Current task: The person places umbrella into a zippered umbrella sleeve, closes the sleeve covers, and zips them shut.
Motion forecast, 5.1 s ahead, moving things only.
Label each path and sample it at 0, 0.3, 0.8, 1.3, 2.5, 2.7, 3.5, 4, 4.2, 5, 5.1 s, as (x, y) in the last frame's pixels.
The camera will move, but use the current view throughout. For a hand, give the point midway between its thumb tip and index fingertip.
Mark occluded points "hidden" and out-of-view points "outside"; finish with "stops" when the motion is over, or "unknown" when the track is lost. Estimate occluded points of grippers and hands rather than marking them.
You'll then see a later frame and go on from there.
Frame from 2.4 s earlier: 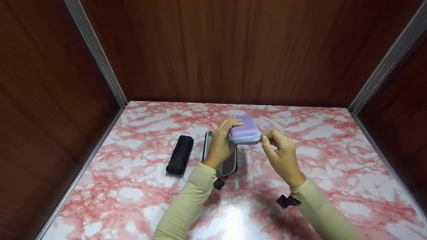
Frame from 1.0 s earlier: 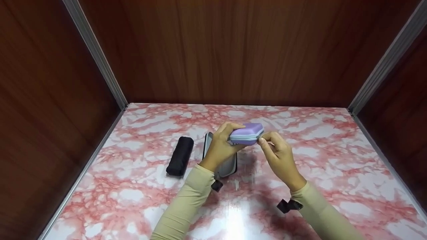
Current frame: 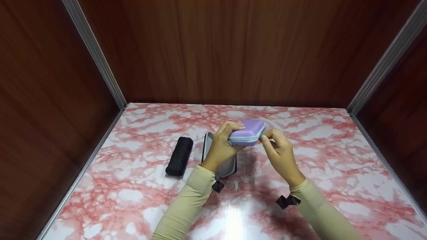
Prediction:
purple zippered umbrella case: (246, 132) (245, 134) (246, 132) (247, 132) (254, 134) stops
left hand: (250, 134) (248, 135) (249, 134) (246, 132) (246, 132) (245, 132) (242, 129) (243, 130) stops
right hand: (266, 137) (264, 138) (265, 137) (268, 134) (271, 133) (271, 132) (269, 131) (256, 138) (251, 139) stops

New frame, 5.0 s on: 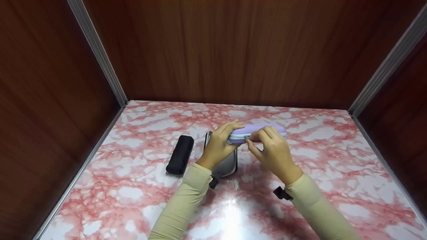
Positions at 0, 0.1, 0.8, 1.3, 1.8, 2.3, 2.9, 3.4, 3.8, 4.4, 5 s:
right hand: (254, 137) (254, 138) (258, 139) (259, 139) (263, 139) (267, 139) (272, 139) (278, 138) (280, 138) stops

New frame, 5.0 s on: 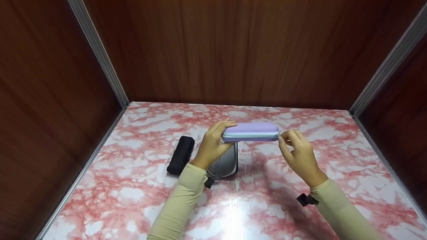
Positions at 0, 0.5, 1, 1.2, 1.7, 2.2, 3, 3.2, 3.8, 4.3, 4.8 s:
left hand: (239, 130) (239, 130) (238, 130) (237, 130) (237, 130) (239, 132) (244, 133) (244, 133) (252, 136) (250, 137) (251, 133)
right hand: (282, 137) (283, 137) (285, 136) (286, 137) (279, 136) (273, 136) (269, 139) (266, 139) (259, 140) (257, 139) (254, 143)

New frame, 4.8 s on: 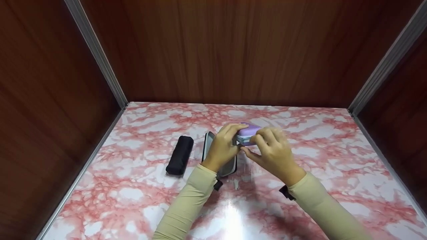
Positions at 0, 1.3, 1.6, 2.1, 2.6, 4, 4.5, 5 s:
right hand: (253, 142) (253, 142) (253, 142) (256, 141) (263, 138) (270, 137) stops

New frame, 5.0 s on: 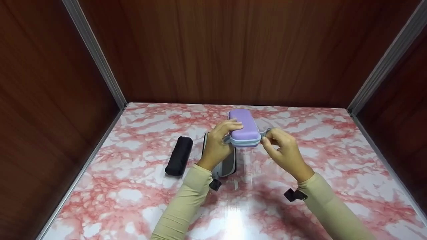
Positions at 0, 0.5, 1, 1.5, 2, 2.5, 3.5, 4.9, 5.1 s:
purple zippered umbrella case: (244, 128) (242, 130) (243, 132) (251, 137) (254, 136) (258, 136) (265, 146) (266, 159) (267, 159)
left hand: (244, 131) (241, 134) (243, 136) (251, 141) (246, 133) (246, 134) (260, 144) (263, 157) (263, 158)
right hand: (268, 139) (269, 138) (274, 132) (264, 129) (267, 128) (270, 128) (276, 140) (277, 153) (277, 154)

